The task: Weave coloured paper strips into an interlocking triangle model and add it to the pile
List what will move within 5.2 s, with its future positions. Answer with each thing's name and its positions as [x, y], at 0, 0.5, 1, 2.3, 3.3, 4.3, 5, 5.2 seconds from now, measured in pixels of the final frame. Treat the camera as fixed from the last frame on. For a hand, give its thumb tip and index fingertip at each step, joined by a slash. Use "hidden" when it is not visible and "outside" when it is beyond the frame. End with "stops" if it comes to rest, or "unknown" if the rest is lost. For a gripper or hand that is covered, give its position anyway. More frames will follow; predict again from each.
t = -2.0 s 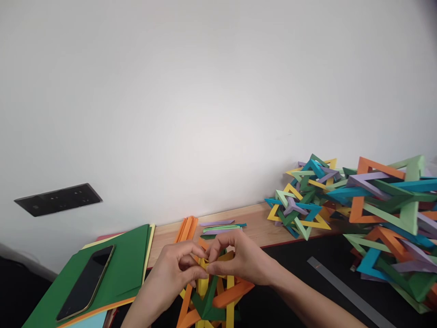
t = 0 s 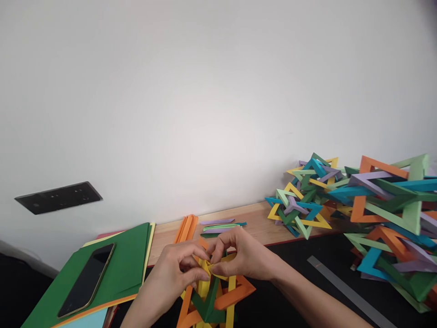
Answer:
left hand: [207, 274]/[207, 267] [206, 270]/[208, 267] [207, 272]/[208, 270] [209, 269]/[209, 268] [210, 270]/[210, 269] [211, 270]/[210, 269] [215, 265]/[209, 257] [215, 262]/[209, 246]
right hand: [211, 273]/[214, 272] [212, 271]/[216, 269] [213, 273]/[215, 270] [214, 266]/[215, 266] [215, 267]/[216, 268] [213, 269]/[214, 270] [218, 269]/[207, 265] [218, 267]/[203, 263]

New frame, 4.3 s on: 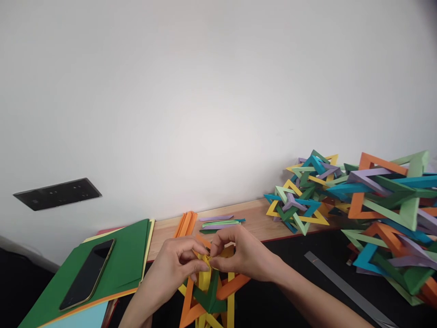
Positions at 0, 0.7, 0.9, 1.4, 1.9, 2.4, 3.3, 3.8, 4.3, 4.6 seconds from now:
yellow, orange and green interlocking paper triangle model: [212, 288] [212, 287] [212, 287] [213, 288] [214, 288] [214, 287] [217, 278] [218, 276] [218, 274] [219, 278]
left hand: [209, 264]/[208, 264] [213, 260]/[207, 252] [213, 257]/[207, 241] [211, 265]/[209, 241] [216, 260]/[210, 239] [214, 265]/[213, 238] [214, 253]/[211, 226] [215, 254]/[213, 224] [209, 246]/[209, 234] [206, 244]/[206, 234]
right hand: [211, 264]/[212, 264] [216, 264]/[205, 260] [215, 261]/[201, 258] [213, 262]/[203, 260] [212, 258]/[204, 261] [212, 257]/[204, 259] [211, 247]/[205, 249] [217, 247]/[204, 249] [214, 243]/[206, 244] [210, 248]/[205, 248]

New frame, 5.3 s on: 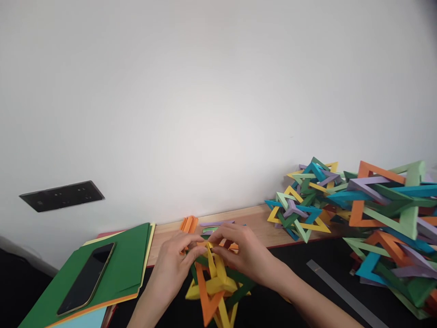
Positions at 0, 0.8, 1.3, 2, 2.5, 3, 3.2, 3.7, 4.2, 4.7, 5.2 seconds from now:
yellow, orange and green interlocking paper triangle model: [218, 279] [212, 272] [214, 273] [217, 275] [219, 275] [221, 275] stops
left hand: [205, 246]/[209, 245] [208, 254]/[212, 236] [212, 255]/[216, 245] [217, 258]/[219, 252] [219, 262]/[220, 256] [222, 262]/[219, 259] [221, 262]/[218, 259] [219, 256]/[219, 257] [221, 253]/[218, 255] [222, 256]/[221, 253] [223, 257]/[222, 255]
right hand: [217, 249]/[209, 251] [213, 244]/[203, 239] [215, 249]/[211, 249] [217, 251]/[212, 248] [219, 254]/[213, 250] [219, 258]/[215, 253] [221, 253]/[215, 253] [223, 252]/[217, 252] [223, 249]/[222, 254] [224, 251]/[221, 255] [226, 252]/[222, 254]

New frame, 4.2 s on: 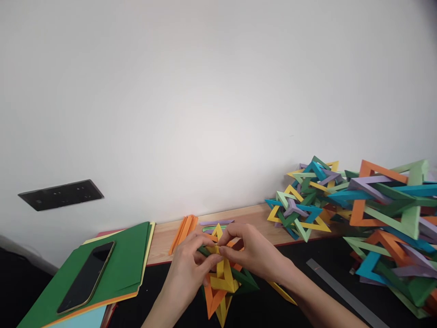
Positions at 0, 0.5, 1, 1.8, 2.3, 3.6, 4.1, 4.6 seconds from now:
left hand: [221, 253]/[218, 254] [222, 256]/[221, 252] [222, 257]/[221, 254] [222, 257]/[221, 257] [220, 255]/[220, 253] [218, 252]/[216, 251] [215, 254]/[215, 253] [212, 251]/[213, 252]

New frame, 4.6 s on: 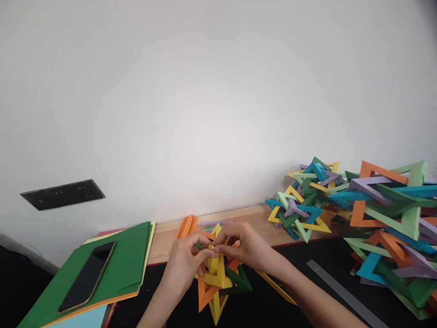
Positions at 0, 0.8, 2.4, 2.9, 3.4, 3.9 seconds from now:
left hand: [212, 251]/[212, 253] [222, 262]/[219, 237] unknown
right hand: [215, 248]/[214, 253] [215, 259]/[212, 260] [222, 238]/[217, 242] [222, 250]/[218, 253] [231, 246]/[231, 247] [234, 251]/[228, 243]

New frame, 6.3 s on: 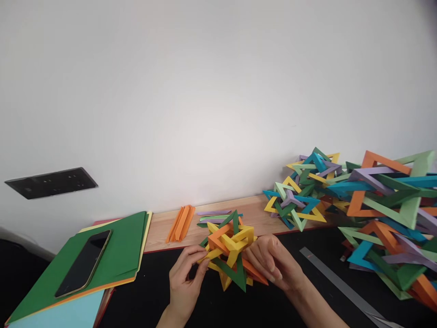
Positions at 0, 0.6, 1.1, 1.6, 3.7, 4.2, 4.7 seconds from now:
yellow, orange and green interlocking paper triangle model: [229, 251] [213, 242] [213, 240] [211, 252] [207, 254] [214, 280] [208, 278]
left hand: [204, 262]/[209, 258] [187, 243]/[187, 242] [195, 244]/[190, 233] [182, 248]/[186, 236] [184, 241]/[186, 243] [192, 245]/[195, 250] [185, 243]/[188, 250]
right hand: [268, 241]/[274, 272] [271, 221]/[269, 238] [239, 233]/[229, 219] [233, 237]/[227, 231] unknown

